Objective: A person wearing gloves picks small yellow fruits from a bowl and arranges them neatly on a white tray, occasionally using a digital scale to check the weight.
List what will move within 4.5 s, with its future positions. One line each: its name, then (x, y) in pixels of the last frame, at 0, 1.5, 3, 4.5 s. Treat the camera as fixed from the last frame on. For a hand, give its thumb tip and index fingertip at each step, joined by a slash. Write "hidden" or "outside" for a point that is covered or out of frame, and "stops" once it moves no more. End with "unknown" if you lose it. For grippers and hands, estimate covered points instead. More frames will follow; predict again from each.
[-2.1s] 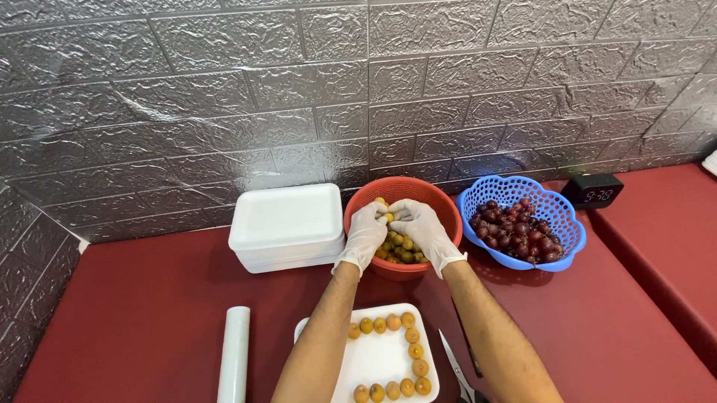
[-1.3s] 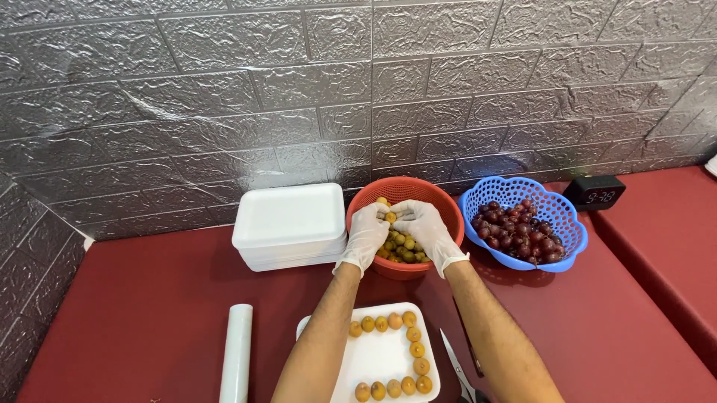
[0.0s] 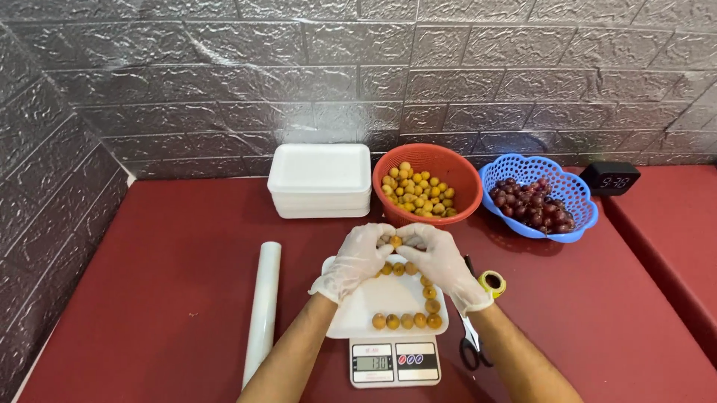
small round yellow fruit: (395, 241) (363, 321) stops
left hand: (394, 250)/(399, 236) (356, 327)/(364, 317) (357, 329)/(359, 319) (364, 312)/(359, 308)
right hand: (393, 255)/(393, 236) (367, 329)/(361, 299) (367, 332)/(359, 297) (377, 311)/(368, 282)

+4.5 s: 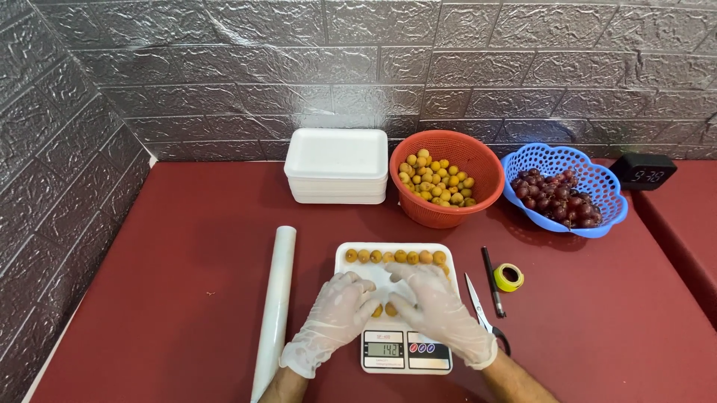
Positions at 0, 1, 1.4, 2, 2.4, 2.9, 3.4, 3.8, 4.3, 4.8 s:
small round yellow fruit: hidden hidden hidden (442, 159) (444, 153) (443, 156) (443, 156) (443, 160) (424, 197) (392, 237)
left hand: (378, 296)/(373, 293) (437, 164)/(440, 164) (431, 162)/(437, 157) (439, 161)/(446, 149) (437, 159)/(445, 144) (437, 161)/(447, 149) (440, 161)/(446, 150) (439, 162)/(444, 149) (418, 196)/(420, 191) (388, 246)/(391, 229)
right hand: (392, 296)/(384, 267) (450, 174)/(447, 168) (448, 165)/(446, 155) (444, 167)/(442, 155) (442, 164)/(443, 156) (445, 162)/(441, 152) (444, 165)/(445, 151) (445, 169)/(444, 151) (423, 208)/(419, 185) (392, 253)/(388, 226)

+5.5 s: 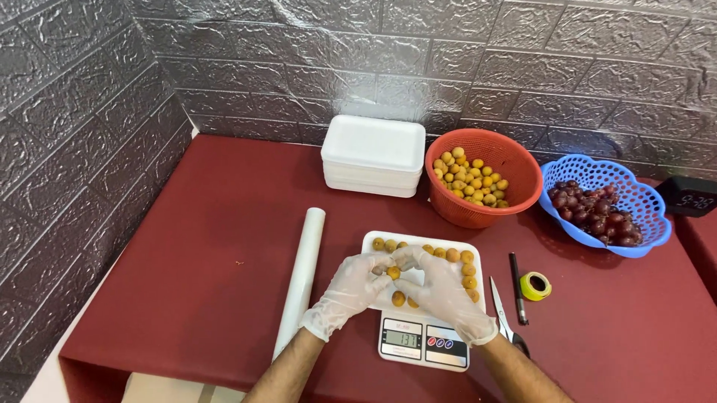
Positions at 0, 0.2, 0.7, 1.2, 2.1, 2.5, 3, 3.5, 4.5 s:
small round yellow fruit: (393, 272) (388, 281) (384, 293) (384, 296) (382, 296) (386, 294) (387, 295) (389, 294) hidden
left hand: (389, 281)/(395, 265) (385, 288)/(390, 274) (380, 299)/(384, 288) (379, 300)/(386, 291) (383, 295)/(383, 282) (384, 302)/(389, 282) (385, 303)/(388, 284) (391, 266)/(392, 254) (481, 163)/(479, 166)
right hand: (392, 288)/(391, 263) (390, 293)/(388, 273) (385, 301)/(382, 275) (386, 303)/(382, 273) (393, 304)/(385, 271) (397, 302)/(388, 272) (397, 304)/(391, 269) (415, 275)/(409, 250) (493, 171)/(491, 164)

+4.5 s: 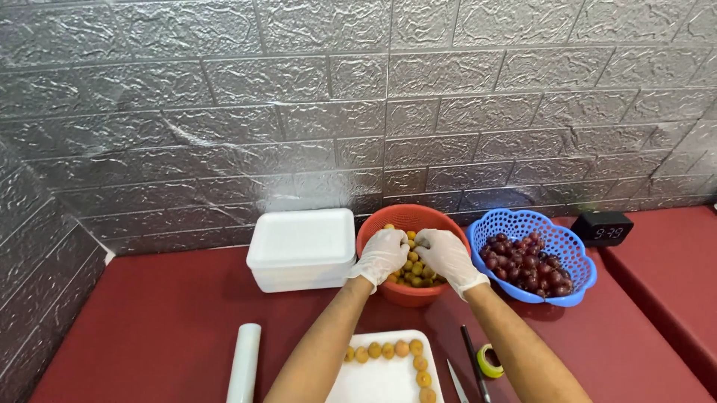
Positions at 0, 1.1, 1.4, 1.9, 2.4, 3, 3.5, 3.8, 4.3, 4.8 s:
small round orange-yellow fruit: hidden hidden hidden (406, 240) (407, 238) (406, 237) (407, 236) (406, 235) (409, 233) (402, 256)
left hand: (406, 244)/(407, 246) (404, 246)/(407, 248) (402, 244)/(409, 244) (400, 243)/(407, 235) (401, 243)/(407, 233) (401, 243)/(409, 234) (401, 244)/(410, 236) (399, 238)/(408, 230) (406, 239)/(411, 230) (401, 263)/(402, 249)
right hand: (420, 249)/(417, 242) (412, 256)/(413, 245) (413, 252)/(411, 238) (409, 250)/(408, 237) (408, 250)/(409, 236) (406, 248)/(407, 233) (407, 247)/(408, 232) (406, 245)/(407, 231) (408, 245)/(410, 230) (403, 268)/(403, 252)

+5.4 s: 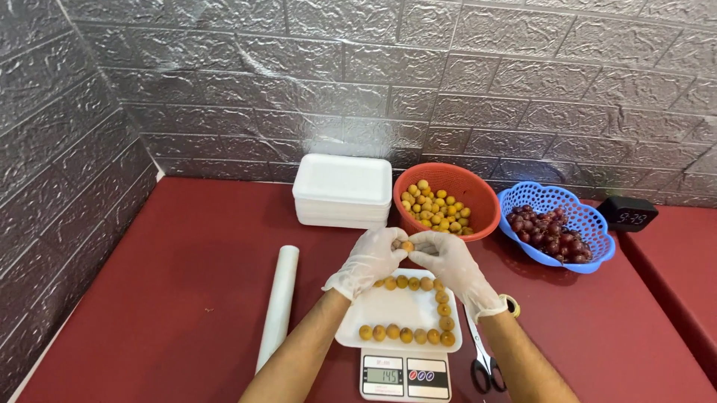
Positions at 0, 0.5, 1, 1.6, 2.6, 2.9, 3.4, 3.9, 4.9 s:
small round orange-yellow fruit: (407, 246) (368, 292) (355, 314) (349, 327) stops
left hand: (406, 256)/(409, 245) (368, 304)/(371, 285) (356, 327)/(359, 307) (346, 334)/(350, 324) (346, 339)/(347, 326) (343, 322)/(344, 311) (371, 279)/(370, 276) (435, 206)/(434, 211) (440, 195)/(445, 193)
right hand: (405, 260)/(406, 244) (370, 308)/(367, 285) (358, 328)/(353, 308) (355, 338)/(348, 318) (351, 342)/(349, 311) (372, 319)/(364, 298) (429, 265)/(421, 250) (467, 211)/(464, 200) (458, 193)/(451, 192)

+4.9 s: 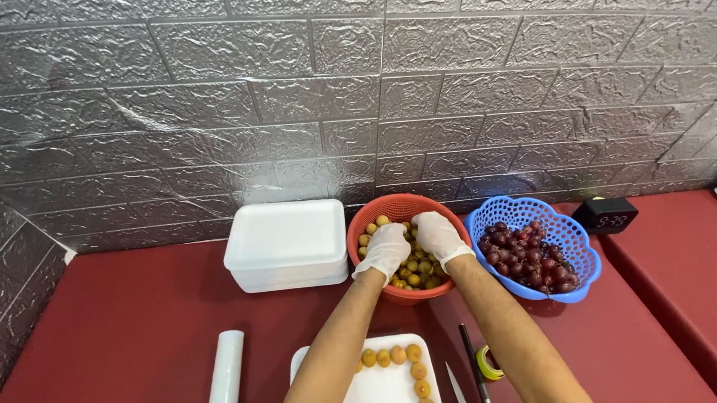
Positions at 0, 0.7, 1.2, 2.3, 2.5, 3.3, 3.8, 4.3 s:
small round yellow fruit: hidden (403, 225) (404, 221) (400, 222) (404, 223) (376, 304) (331, 398) outside
left hand: (400, 241)/(407, 235) (401, 243)/(401, 242) (395, 237)/(394, 219) (397, 228)/(398, 217) (401, 227)/(402, 217) (374, 307)/(374, 287) (328, 398)/(332, 374) outside
right hand: (422, 231)/(415, 227) (410, 227)/(408, 220) (405, 228)/(405, 214) (401, 232)/(399, 215) (406, 233)/(404, 217) (379, 320)/(378, 296) outside/(325, 396) outside

